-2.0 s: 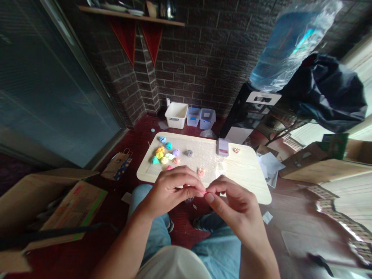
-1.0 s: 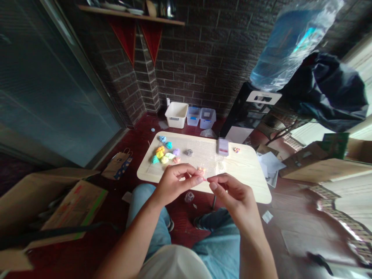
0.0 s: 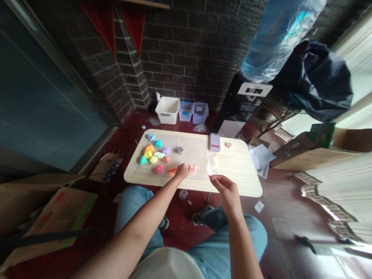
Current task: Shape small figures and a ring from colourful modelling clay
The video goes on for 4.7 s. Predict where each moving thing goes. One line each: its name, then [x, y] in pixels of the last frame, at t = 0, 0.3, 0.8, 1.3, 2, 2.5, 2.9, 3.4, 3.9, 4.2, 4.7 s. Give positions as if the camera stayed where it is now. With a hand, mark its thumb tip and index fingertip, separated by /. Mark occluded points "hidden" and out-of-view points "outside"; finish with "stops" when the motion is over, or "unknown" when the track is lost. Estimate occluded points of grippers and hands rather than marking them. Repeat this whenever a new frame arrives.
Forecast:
pink clay animal head with orange ears: [192, 169] [193, 168] [197, 167] [200, 170] [199, 172] [198, 172] [196, 171] [194, 173] [192, 180] [191, 185] [184, 185]
left hand: [194, 169]/[191, 167] [194, 167]/[192, 165] [197, 166]/[195, 165] [198, 172]/[198, 171] [199, 176]/[198, 174] [200, 178]/[197, 174] [200, 176]/[197, 173] [198, 175]/[196, 172] [197, 179]/[195, 174] [197, 182]/[194, 176] [194, 182]/[191, 176]
right hand: [211, 176]/[210, 180] [214, 176]/[213, 181] [213, 176]/[212, 180] [204, 178]/[202, 181] [202, 179]/[201, 181] [201, 178]/[201, 180] [201, 178]/[200, 179] [201, 178]/[207, 174] [199, 181]/[203, 175] [198, 182]/[201, 179] [195, 182]/[199, 179]

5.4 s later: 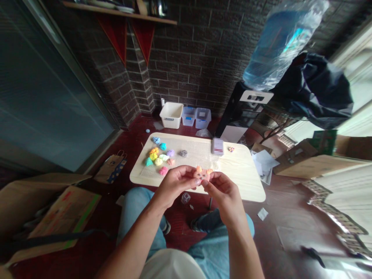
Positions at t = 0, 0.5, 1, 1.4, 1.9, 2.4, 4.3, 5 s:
left hand: [203, 180]/[200, 174] [202, 178]/[201, 174] [202, 181]/[200, 175] [201, 182]/[199, 176] [197, 178]/[197, 175] [197, 173]/[198, 173] [196, 165]/[192, 166] [200, 168]/[197, 168]

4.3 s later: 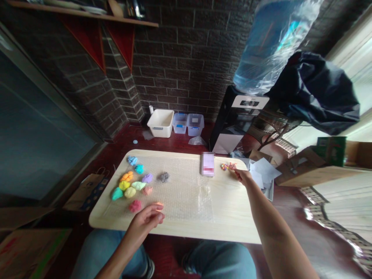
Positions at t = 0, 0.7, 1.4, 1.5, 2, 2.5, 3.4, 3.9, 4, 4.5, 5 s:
pink clay animal head with orange ears: hidden hidden [191, 188] [184, 196] [180, 203] [180, 205] [176, 210] stops
orange and yellow clay lump: [158, 205] [158, 205] [158, 205] [158, 205] [158, 207] [157, 206] [159, 220] [157, 207] [156, 205] [146, 216] [126, 238]
small orange clay piece: hidden hidden hidden hidden hidden hidden hidden [176, 224] [177, 225] [158, 250] outside
left hand: [165, 213]/[163, 209] [169, 221]/[169, 215] [165, 229]/[166, 224] [160, 227]/[162, 225] [157, 210]/[156, 202] [158, 209]/[158, 201] [154, 232]/[160, 225] [157, 215]/[158, 208] [159, 209]/[158, 201] [152, 235]/[161, 225] outside

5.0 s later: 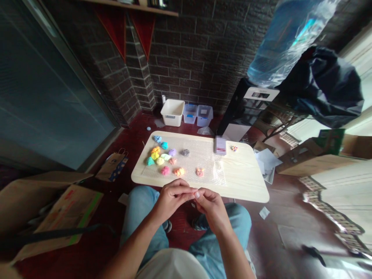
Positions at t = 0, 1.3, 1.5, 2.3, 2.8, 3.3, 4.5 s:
small orange clay piece: [195, 191] [198, 189] [200, 190] [203, 192] [204, 194] [205, 195] [207, 196]
left hand: [194, 195]/[198, 191] [199, 190]/[202, 198] [199, 190]/[201, 194] [203, 191]/[204, 198] [203, 195]/[203, 201] [205, 196]/[206, 201] [205, 195]/[203, 203]
right hand: [196, 192]/[195, 201] [200, 189]/[202, 191] [200, 192]/[201, 191] [207, 193]/[205, 196] [207, 196]/[202, 197] [207, 199]/[203, 193] [213, 199]/[207, 190]

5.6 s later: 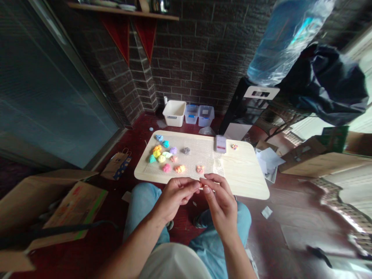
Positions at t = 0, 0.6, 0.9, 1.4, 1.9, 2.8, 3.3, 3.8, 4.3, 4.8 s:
right hand: [207, 188]/[200, 181] [203, 188]/[200, 184] [204, 188]/[202, 184] [207, 188]/[204, 188] [206, 187]/[203, 187] [205, 188]/[199, 182] [205, 186]/[203, 184] stops

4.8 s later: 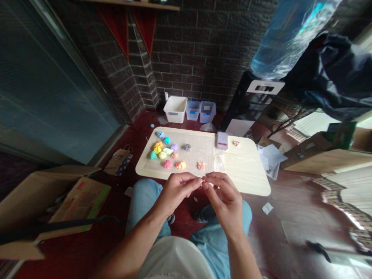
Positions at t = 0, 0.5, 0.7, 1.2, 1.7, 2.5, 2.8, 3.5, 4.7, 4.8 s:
small orange clay piece: [203, 181] [215, 176] [212, 173] hidden hidden hidden hidden [200, 175] hidden hidden
left hand: [202, 180]/[203, 187] [206, 171]/[207, 172] [207, 165]/[213, 167] [188, 151]/[206, 148] [184, 150]/[202, 145] [180, 149]/[199, 142] [181, 149]/[200, 143] [189, 151]/[206, 151] [202, 161]/[200, 162] [201, 161]/[200, 161]
right hand: [206, 184]/[203, 182] [218, 173]/[216, 174] [215, 175]/[212, 174] [199, 187]/[195, 173] [199, 190]/[197, 170] [195, 193]/[193, 170] [195, 191]/[194, 169] [203, 176]/[198, 173] unknown

